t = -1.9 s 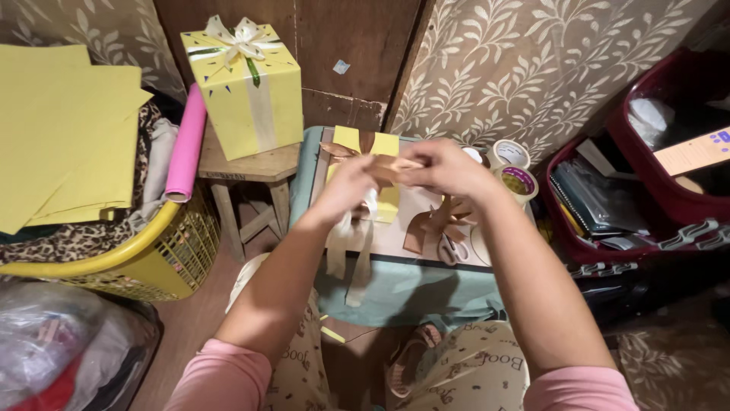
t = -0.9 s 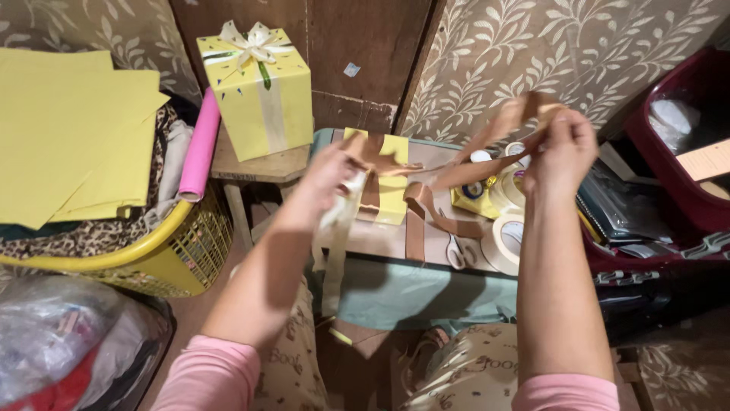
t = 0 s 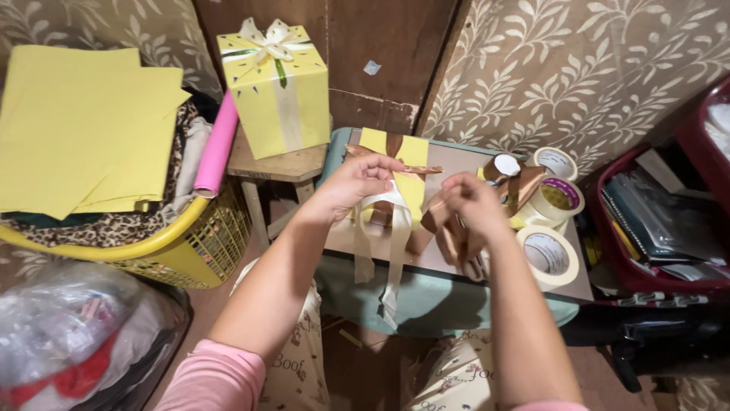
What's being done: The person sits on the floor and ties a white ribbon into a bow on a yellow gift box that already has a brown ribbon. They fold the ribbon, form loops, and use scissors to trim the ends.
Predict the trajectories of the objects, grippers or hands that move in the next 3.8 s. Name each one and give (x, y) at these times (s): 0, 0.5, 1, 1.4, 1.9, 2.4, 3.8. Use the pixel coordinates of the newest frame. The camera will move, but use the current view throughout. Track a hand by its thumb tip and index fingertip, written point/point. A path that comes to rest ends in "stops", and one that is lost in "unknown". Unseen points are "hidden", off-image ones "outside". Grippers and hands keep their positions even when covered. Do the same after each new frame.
white satin ribbon: (390, 205) (383, 211) (407, 209) (417, 214) (413, 196) (401, 201) (405, 198)
long brown satin ribbon: (451, 223) (452, 229) (465, 248) (482, 223) stops
left hand: (392, 186)/(401, 171) (401, 179)/(411, 181) (408, 192)/(417, 176) (419, 196)/(428, 184) (414, 181)/(418, 181) (405, 190)/(408, 192) (406, 183)/(407, 189)
right hand: (444, 196)/(446, 185) (456, 221)/(445, 205) (448, 209)/(449, 183) (452, 170)/(447, 165) (448, 170)/(445, 150) (412, 184)/(414, 184) (418, 179)/(414, 178)

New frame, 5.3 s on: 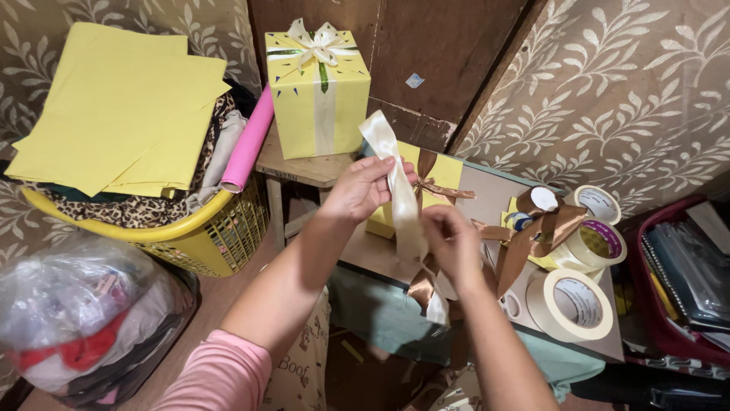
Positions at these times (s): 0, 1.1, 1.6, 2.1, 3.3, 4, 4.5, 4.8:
white satin ribbon: (399, 188) (406, 192) (400, 188) (421, 192) (435, 209) (441, 205) (442, 208) (446, 210)
left hand: (388, 159)/(398, 161) (409, 171)/(416, 173) (395, 155)/(403, 159) (418, 177)/(425, 180) (432, 199)/(435, 187) (432, 198)/(432, 194) (441, 203)/(440, 200) (442, 204)/(441, 198)
right hand: (425, 222)/(427, 212) (410, 221)/(409, 218) (425, 242)/(426, 236) (441, 211)/(441, 200) (443, 204)/(438, 202) (447, 200)/(444, 202) (442, 202)/(442, 208) (447, 203)/(447, 209)

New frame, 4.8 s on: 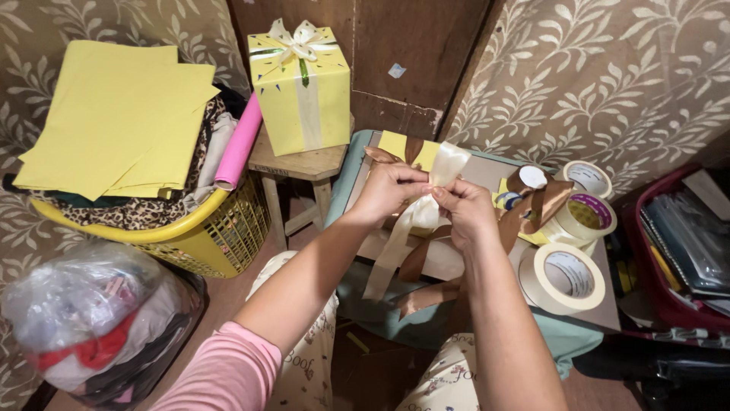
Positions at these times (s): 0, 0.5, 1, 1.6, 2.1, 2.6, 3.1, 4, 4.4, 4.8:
white satin ribbon: (433, 194) (426, 198) (377, 154) (378, 159) (416, 186) (426, 180) (428, 189) (400, 209) (386, 196) (391, 197)
left hand: (428, 188)/(428, 183) (425, 185)/(424, 187) (365, 131)/(364, 134) (374, 146)/(375, 150) (417, 181)/(417, 186) (426, 186)/(425, 189) (429, 194)/(428, 198) (403, 202)/(407, 204) (374, 198)/(380, 198) (381, 199)/(386, 202)
right hand: (434, 188)/(435, 194) (438, 185)/(444, 176) (404, 219)/(402, 212) (422, 216)/(407, 208) (422, 203)/(419, 192) (430, 208)/(424, 197) (429, 207)/(443, 190) (423, 204)/(424, 178) (442, 187)/(441, 176) (394, 204)/(397, 206)

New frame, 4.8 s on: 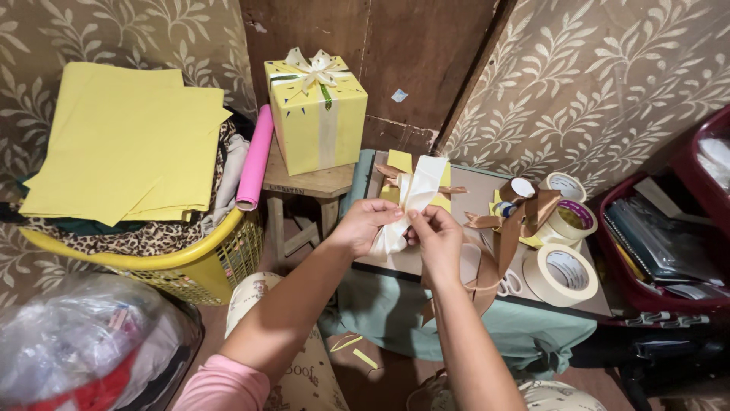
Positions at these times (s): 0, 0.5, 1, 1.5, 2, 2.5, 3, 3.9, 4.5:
white satin ribbon: (408, 208) (409, 209) (406, 207) (408, 211) (407, 218) (398, 207) (401, 215) stops
left hand: (399, 210)/(403, 213) (401, 211)/(409, 213) (401, 208)/(410, 205) (403, 210)/(409, 210) (394, 198)/(398, 201) (393, 194)/(400, 194) (393, 192)/(392, 193) (391, 193)/(389, 187) (392, 192)/(387, 190)
right hand: (413, 214)/(415, 215) (412, 211)/(417, 209) (411, 212)/(413, 210) (412, 219)/(419, 212) (455, 207)/(453, 208) (411, 223)/(420, 209) (410, 235)/(415, 206) (403, 223)/(408, 209) (399, 222)/(405, 217)

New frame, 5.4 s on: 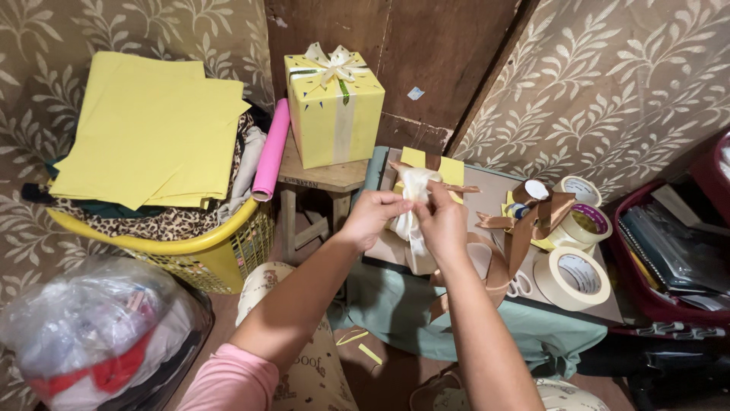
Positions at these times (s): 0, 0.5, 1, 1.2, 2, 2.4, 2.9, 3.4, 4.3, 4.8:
white satin ribbon: (414, 208) (406, 206) (408, 201) (405, 198) (386, 198) (398, 210) (409, 201) (408, 206) (412, 212) (401, 205)
left hand: (408, 204)/(412, 204) (401, 195)/(404, 194) (405, 200)/(409, 191) (406, 201)/(408, 186) (379, 180)/(381, 174) (394, 196)/(399, 193) (401, 204)/(411, 194) (408, 209)/(413, 189) (411, 211)/(417, 201) (389, 189)/(391, 189)
right hand: (415, 204)/(425, 187) (411, 202)/(428, 169) (415, 195)/(420, 188) (413, 194)/(430, 181) (408, 257)/(409, 252) (431, 228)/(421, 211) (420, 221)/(444, 184) (425, 218)/(431, 202) (425, 217)/(426, 204) (466, 224)/(458, 220)

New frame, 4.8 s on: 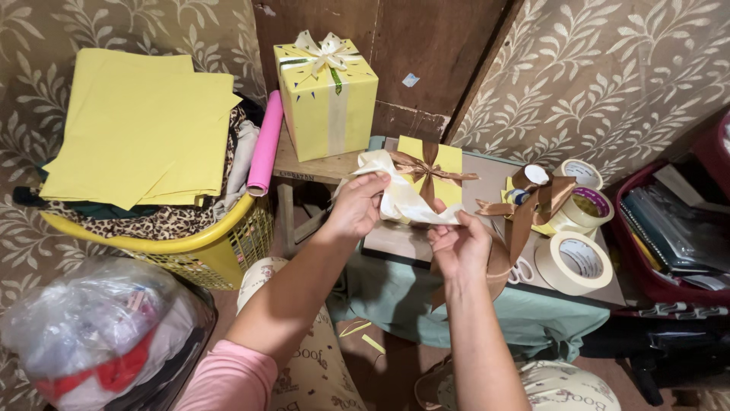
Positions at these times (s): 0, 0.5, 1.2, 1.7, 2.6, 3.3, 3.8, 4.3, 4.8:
white satin ribbon: (397, 194) (401, 201) (407, 203) (407, 198) (416, 202) (436, 191) (438, 224) (448, 237) (440, 230)
left hand: (384, 179)/(387, 178) (399, 189)/(404, 185) (407, 200)/(413, 195) (410, 202)/(414, 190) (411, 204)/(412, 204) (427, 200)/(425, 197) (438, 233)/(432, 224) (443, 248)/(441, 244) (440, 239)/(440, 235)
right hand: (462, 212)/(455, 208) (459, 200)/(449, 198) (418, 207)/(429, 188) (425, 204)/(423, 196) (421, 208)/(420, 209) (435, 201)/(438, 201) (445, 236)/(446, 231) (450, 244)/(462, 230) (448, 236)/(449, 229)

